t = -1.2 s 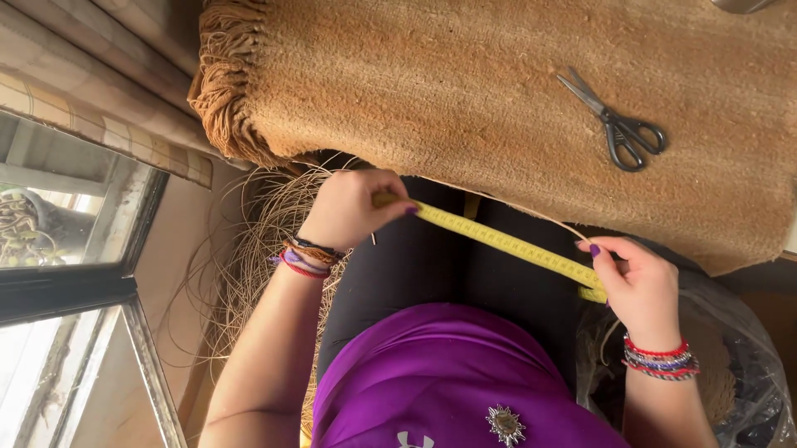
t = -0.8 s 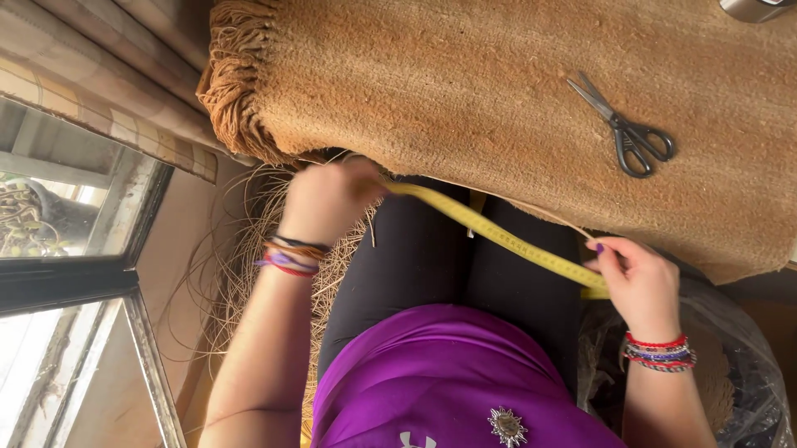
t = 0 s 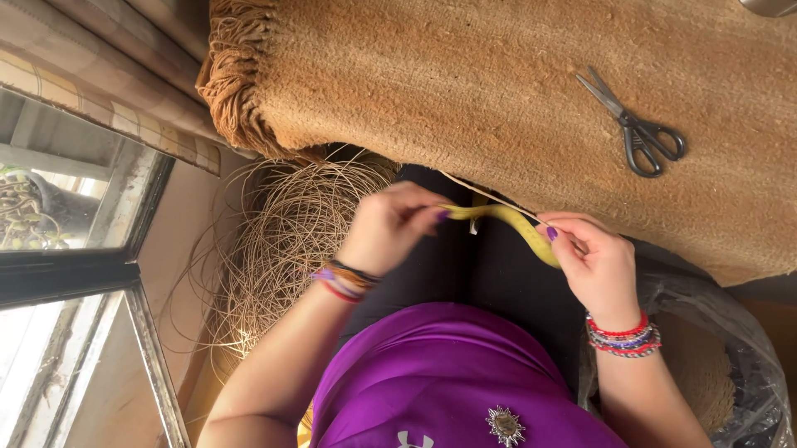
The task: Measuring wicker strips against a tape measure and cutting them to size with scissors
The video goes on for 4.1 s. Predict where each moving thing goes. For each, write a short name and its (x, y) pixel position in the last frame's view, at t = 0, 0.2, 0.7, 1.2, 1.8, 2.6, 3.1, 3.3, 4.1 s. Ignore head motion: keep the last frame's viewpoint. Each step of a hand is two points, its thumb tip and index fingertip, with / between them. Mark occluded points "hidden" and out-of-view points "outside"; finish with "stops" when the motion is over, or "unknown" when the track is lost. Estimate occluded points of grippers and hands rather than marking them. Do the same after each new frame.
yellow tape measure: (511, 217) (510, 243) (513, 234) (515, 226) (580, 256) (520, 256) (518, 259) (518, 261) (525, 248)
thin wicker strip: (496, 198) (483, 206) (479, 210) (479, 197) (508, 229) (514, 262) (515, 267) (516, 268) (524, 244)
left hand: (447, 215)/(451, 211) (514, 252)/(511, 243) (511, 237)/(519, 239) (453, 183)/(450, 199) (444, 192)/(411, 207) (475, 233)/(467, 231) (468, 235)/(460, 235) (467, 235)/(458, 235) (475, 231)/(471, 227)
right hand: (550, 229)/(543, 227) (523, 231)/(510, 227) (524, 235)/(512, 222) (574, 256)/(566, 252) (639, 283)/(631, 282) (569, 270)/(560, 264) (573, 276)/(565, 272) (574, 278)/(563, 273) (584, 268)/(572, 260)

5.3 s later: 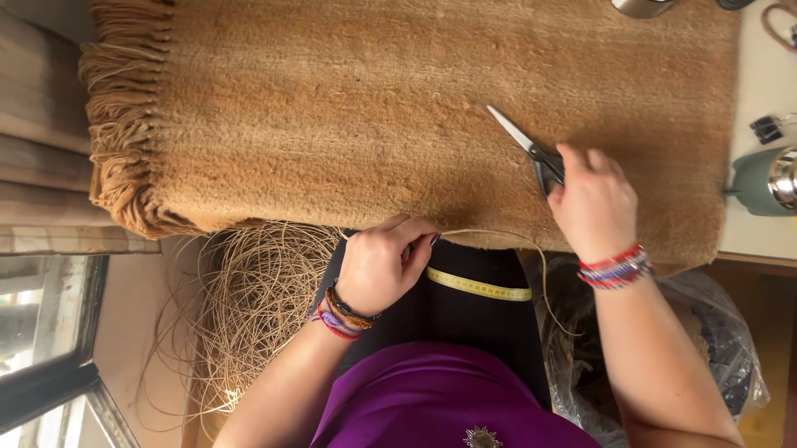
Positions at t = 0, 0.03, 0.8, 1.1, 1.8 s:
black-handled scissors: (539, 156) (541, 157) (468, 312) stops
thin wicker strip: (486, 230) (484, 230) (484, 281) stops
left hand: (431, 239)/(433, 234) (429, 239)/(432, 233) (431, 298)/(432, 297) (431, 304)/(433, 303) (427, 313)/(425, 330)
right hand: (561, 191)/(564, 148) (560, 195)/(561, 155) (456, 351)/(451, 318) (450, 352)/(453, 325) (463, 344)/(457, 336)

